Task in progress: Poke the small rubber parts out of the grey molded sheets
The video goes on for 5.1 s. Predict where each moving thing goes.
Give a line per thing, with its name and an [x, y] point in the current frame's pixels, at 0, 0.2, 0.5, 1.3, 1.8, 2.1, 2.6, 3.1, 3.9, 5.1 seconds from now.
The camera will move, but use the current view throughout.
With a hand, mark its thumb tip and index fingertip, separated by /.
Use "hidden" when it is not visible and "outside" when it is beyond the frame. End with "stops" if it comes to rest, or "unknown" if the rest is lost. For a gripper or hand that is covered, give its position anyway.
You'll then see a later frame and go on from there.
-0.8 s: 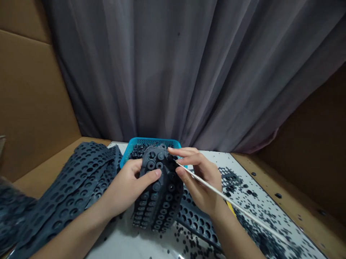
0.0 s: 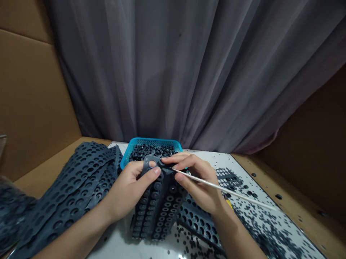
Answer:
grey molded rubber sheet: [158, 193] [158, 193] [156, 193] [163, 200] hidden outside outside [161, 250] [161, 246] [161, 246]
long white poking stick: [223, 189] [224, 190] [220, 190] [229, 187] [261, 213] [275, 240] outside outside outside outside
right hand: [174, 174]/[175, 173] [174, 173]/[174, 172] [172, 174]/[172, 174] [185, 155]/[185, 154] [197, 190]/[197, 195] [214, 215]/[216, 221] outside outside outside outside

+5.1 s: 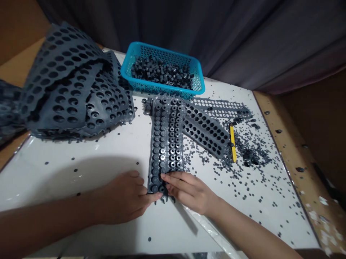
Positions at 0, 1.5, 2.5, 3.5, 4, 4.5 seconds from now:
long white poking stick: [204, 224] [203, 200] [200, 190] [199, 182] [199, 170] [199, 162]
right hand: [170, 190]/[170, 193] [168, 178]/[167, 175] [169, 169]/[166, 167] [170, 158]/[166, 158] [169, 154]/[166, 152] [174, 142]/[171, 143]

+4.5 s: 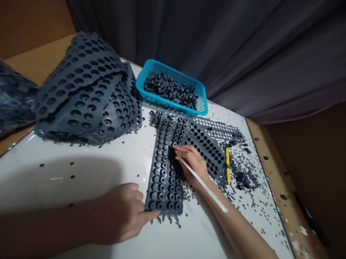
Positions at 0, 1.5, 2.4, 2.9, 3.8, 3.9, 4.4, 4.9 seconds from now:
long white poking stick: [201, 182] [197, 173] [199, 172] [194, 174] [196, 165] [197, 163] [191, 164] [192, 164]
right hand: [177, 158]/[175, 159] [172, 154]/[170, 152] [172, 156]/[170, 155] [173, 152]/[170, 151] [175, 145]/[172, 143] [176, 143]/[173, 142] [170, 146]/[169, 145] [170, 147]/[170, 145]

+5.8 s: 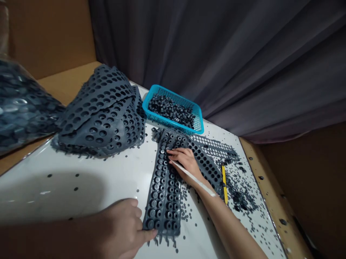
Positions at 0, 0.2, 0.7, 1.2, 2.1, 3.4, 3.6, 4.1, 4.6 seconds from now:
long white poking stick: [192, 177] [190, 181] [196, 171] [191, 174] [192, 171] [190, 170] [192, 165] [196, 166] [191, 168]
left hand: [139, 246]/[157, 233] [140, 246]/[157, 232] [141, 243]/[157, 233] [141, 243]/[158, 234] [143, 244]/[160, 236] [143, 243]/[159, 234] [144, 248]/[160, 238] [152, 236]/[155, 233] [150, 236]/[153, 234]
right hand: [170, 161]/[169, 160] [170, 161]/[168, 159] [176, 154]/[174, 153] [171, 159]/[170, 157] [172, 155]/[171, 155] [177, 147]/[172, 143] [181, 143]/[177, 142] [176, 153]/[174, 153] [172, 154]/[170, 154]

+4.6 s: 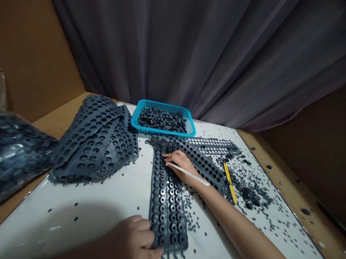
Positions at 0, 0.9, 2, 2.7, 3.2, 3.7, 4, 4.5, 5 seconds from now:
long white poking stick: [188, 173] [204, 218] outside outside outside outside outside outside [198, 253]
left hand: [157, 256]/[160, 254] outside/[159, 251] [141, 257]/outside [141, 258]/[152, 258] [141, 256]/[153, 257] [142, 256]/outside [143, 256]/outside [142, 256]/[153, 258] [142, 254]/[154, 258]
right hand: [167, 164]/[165, 163] [168, 207]/[165, 206] [163, 255]/outside [166, 238]/[162, 241] [162, 249]/[160, 244] [169, 227]/[165, 231] [164, 236]/[161, 233] [166, 220]/[161, 222] [163, 223]/[160, 222]

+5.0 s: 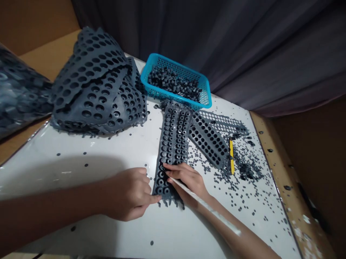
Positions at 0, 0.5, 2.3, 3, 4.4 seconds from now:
long white poking stick: [202, 204] [205, 192] [202, 179] [204, 170] [202, 154]
right hand: [169, 179]/[167, 178] [171, 171]/[168, 170] [170, 163]/[169, 162] [173, 154]/[172, 153] [173, 142]/[172, 141]

